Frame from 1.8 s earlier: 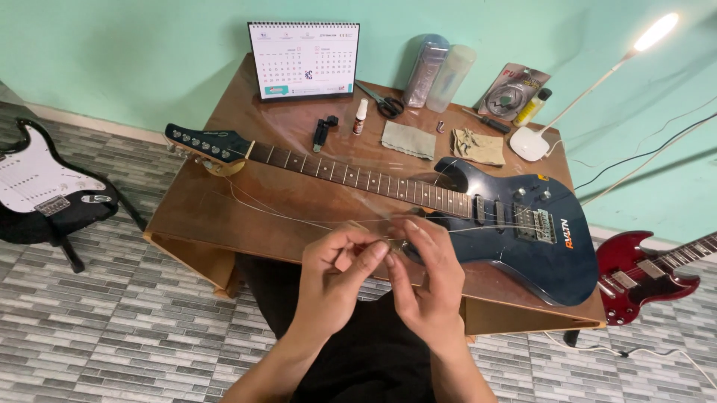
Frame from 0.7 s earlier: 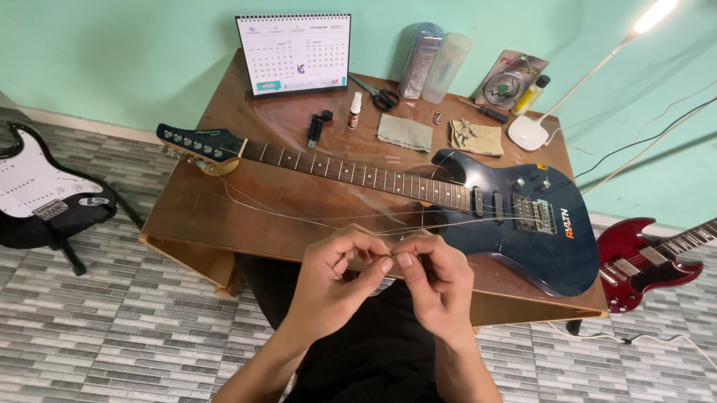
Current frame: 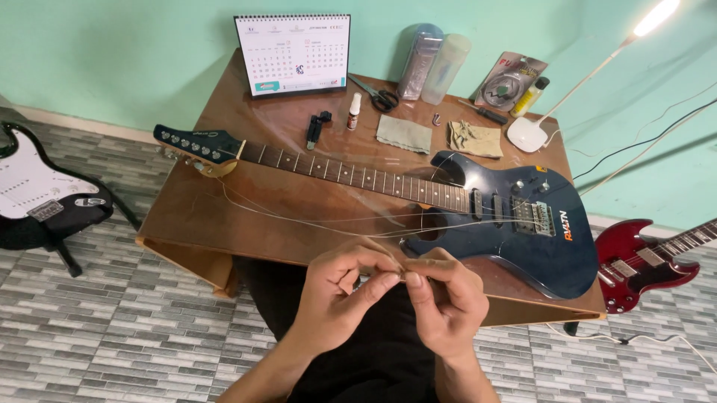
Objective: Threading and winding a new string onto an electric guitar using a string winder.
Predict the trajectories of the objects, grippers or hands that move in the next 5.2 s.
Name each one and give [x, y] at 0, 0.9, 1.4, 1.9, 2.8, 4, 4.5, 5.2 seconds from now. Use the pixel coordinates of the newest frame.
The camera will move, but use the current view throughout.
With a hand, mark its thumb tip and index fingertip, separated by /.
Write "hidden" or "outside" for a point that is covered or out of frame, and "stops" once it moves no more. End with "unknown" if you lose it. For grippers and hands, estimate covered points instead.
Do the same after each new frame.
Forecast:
thin metal guitar string: [403, 272] [409, 277] [413, 282] [408, 271] [397, 270] [403, 278] [407, 277] [420, 273]
left hand: [396, 276]/[397, 268] [403, 292]/[405, 274] [406, 290]/[401, 281] [415, 284]/[406, 278] [393, 272]/[390, 269] [381, 286]/[393, 264] [358, 290]/[374, 280] [416, 282]/[416, 270]
right hand: [410, 272]/[407, 266] [404, 283]/[413, 278] [408, 287]/[425, 277] [408, 279]/[415, 276] [405, 281]/[407, 271] [424, 267]/[425, 262] [452, 262]/[452, 257] [430, 274]/[431, 269]

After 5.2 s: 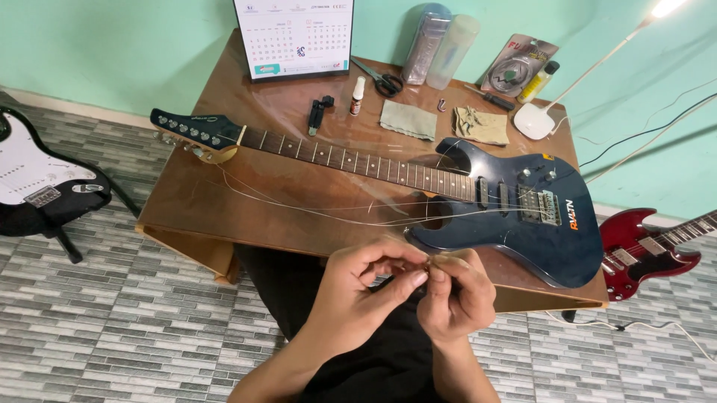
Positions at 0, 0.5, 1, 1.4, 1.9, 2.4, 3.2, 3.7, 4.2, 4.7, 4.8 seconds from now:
thin metal guitar string: [428, 266] [417, 251] [405, 258] [403, 264] [394, 261] [404, 269] [404, 261] [403, 257] [406, 257] [412, 271] [413, 271]
left hand: [425, 277]/[425, 264] [410, 258]/[405, 253] [390, 256]/[387, 253] [380, 260]/[372, 258] [399, 271]/[389, 263] [402, 276]/[397, 252] [401, 262]/[385, 266] [400, 260]/[396, 256] [400, 259]/[396, 261] [401, 267]/[406, 271] [407, 273]/[406, 274]
right hand: [438, 268]/[439, 263] [426, 261]/[422, 252] [416, 260]/[417, 270] [434, 261]/[437, 275] [411, 319]/[396, 256] [407, 276]/[405, 268] [406, 265]/[409, 265] [408, 266]/[411, 266] [411, 270]/[415, 266] [438, 262]/[435, 261] [431, 266]/[439, 261]

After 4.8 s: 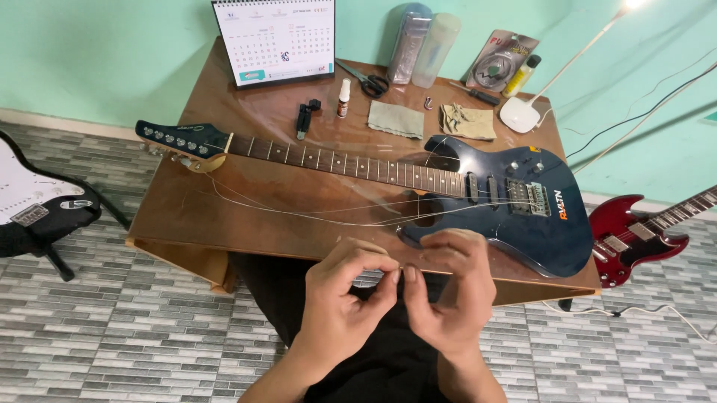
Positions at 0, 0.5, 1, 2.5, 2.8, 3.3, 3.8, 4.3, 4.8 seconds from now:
thin metal guitar string: [401, 268] [395, 257] [403, 246] [389, 261] [391, 259] [394, 258] [391, 260] [405, 263] [389, 259]
left hand: [395, 270]/[394, 270] [393, 262]/[388, 263] [392, 259]/[387, 258] [382, 263]/[371, 268] [393, 275]/[380, 246] [390, 265]/[387, 263] [386, 262]/[378, 262] [399, 283]/[384, 255] [383, 257]/[379, 253]
right hand: [418, 262]/[426, 256] [400, 265]/[396, 255] [412, 251]/[412, 250] [394, 269]/[394, 261] [401, 259]/[407, 259] [400, 269]/[402, 264] [400, 265]/[404, 263] [420, 264]/[422, 265] [399, 263]/[403, 265]

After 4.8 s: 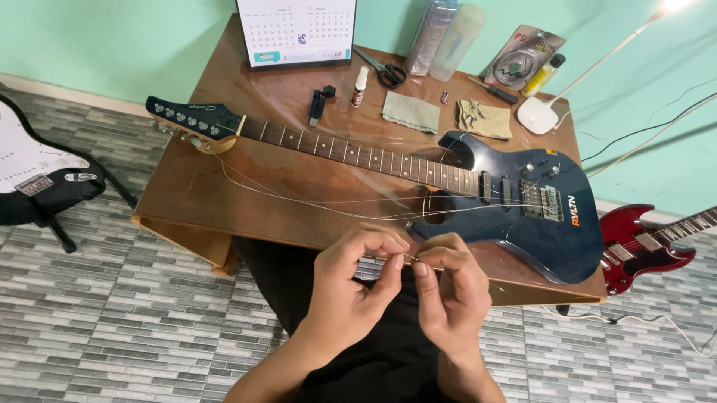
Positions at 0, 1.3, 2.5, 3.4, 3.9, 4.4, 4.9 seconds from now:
thin metal guitar string: [409, 259] [417, 250] [421, 248] [409, 254] [419, 265] [427, 277] [429, 280]
left hand: [404, 256]/[400, 253] [408, 258]/[406, 257] [425, 266]/[422, 251] [406, 257]/[402, 255] [413, 270]/[396, 266] [415, 279]/[398, 269] [423, 282]/[404, 275]
right hand: [420, 263]/[422, 265] [424, 254]/[421, 266] [430, 251]/[421, 258] [414, 260]/[417, 259] [420, 276]/[429, 273] [433, 282]/[434, 282] [436, 288]/[438, 286]

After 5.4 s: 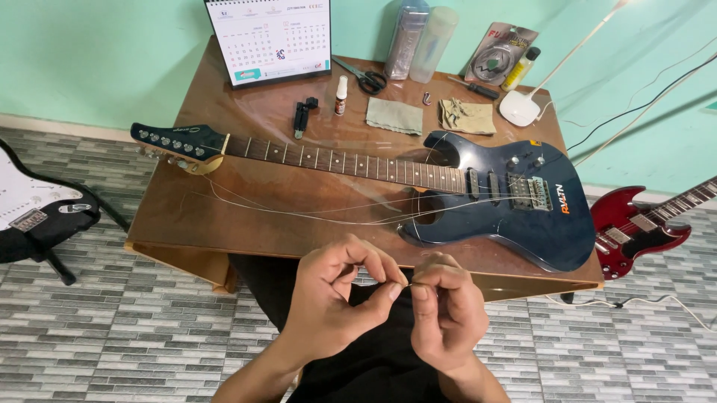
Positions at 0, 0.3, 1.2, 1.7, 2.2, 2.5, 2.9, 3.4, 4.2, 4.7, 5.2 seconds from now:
thin metal guitar string: [409, 285] [410, 286] [397, 249] [356, 225] [360, 229] [359, 241] [367, 253] [353, 264] [305, 284] [370, 202] [418, 140]
left hand: [401, 289]/[378, 282] [400, 288]/[376, 278] [384, 245]/[380, 241] [345, 232]/[342, 225] [352, 237]/[349, 233] [352, 248]/[348, 241] [354, 296]/[360, 265] [345, 269]/[352, 260] [257, 279]/[265, 275] [121, 292]/[127, 290] [352, 159]/[360, 138]
right hand: [420, 287]/[420, 286] [419, 288]/[419, 287] [405, 272]/[404, 268] [473, 344]/[455, 298] [352, 266]/[368, 247] [365, 253]/[366, 248] [369, 262]/[370, 254] [369, 267]/[361, 254] [336, 294]/[337, 292] [463, 251]/[459, 244] [539, 213]/[531, 214]

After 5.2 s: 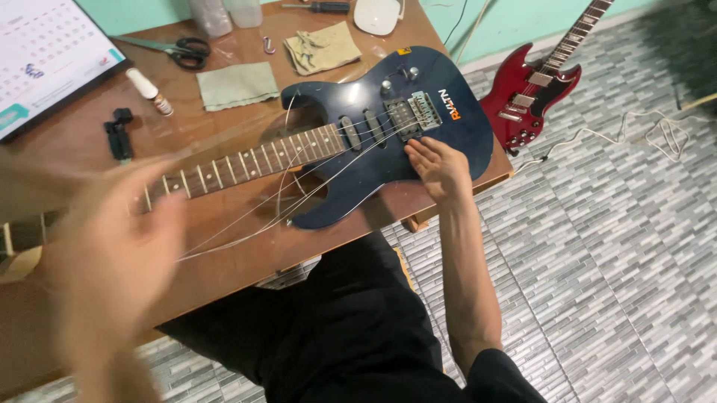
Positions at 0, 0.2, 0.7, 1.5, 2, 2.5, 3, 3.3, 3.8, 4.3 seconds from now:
thin metal guitar string: [241, 134] [386, 47] [387, 115] [297, 113] [280, 210] hidden hidden hidden hidden hidden
bunch of loose guitar strings: [274, 223] [274, 223] [274, 223] [297, 238] [291, 237] [286, 228] [316, 244] [314, 244] [297, 247] [273, 215]
left hand: [167, 201]/[157, 172] [377, 94]/[397, 74] [383, 85]/[391, 80] [235, 115]/[229, 124] [112, 334]/[132, 310] unknown
right hand: [427, 139]/[423, 139] [425, 137]/[416, 141] [414, 124]/[404, 129] [398, 115]/[396, 118] [396, 102]/[385, 110] [377, 118]/[369, 117] [278, 225]/[271, 224] [211, 301]/[205, 305] outside [301, 244]/[298, 235]

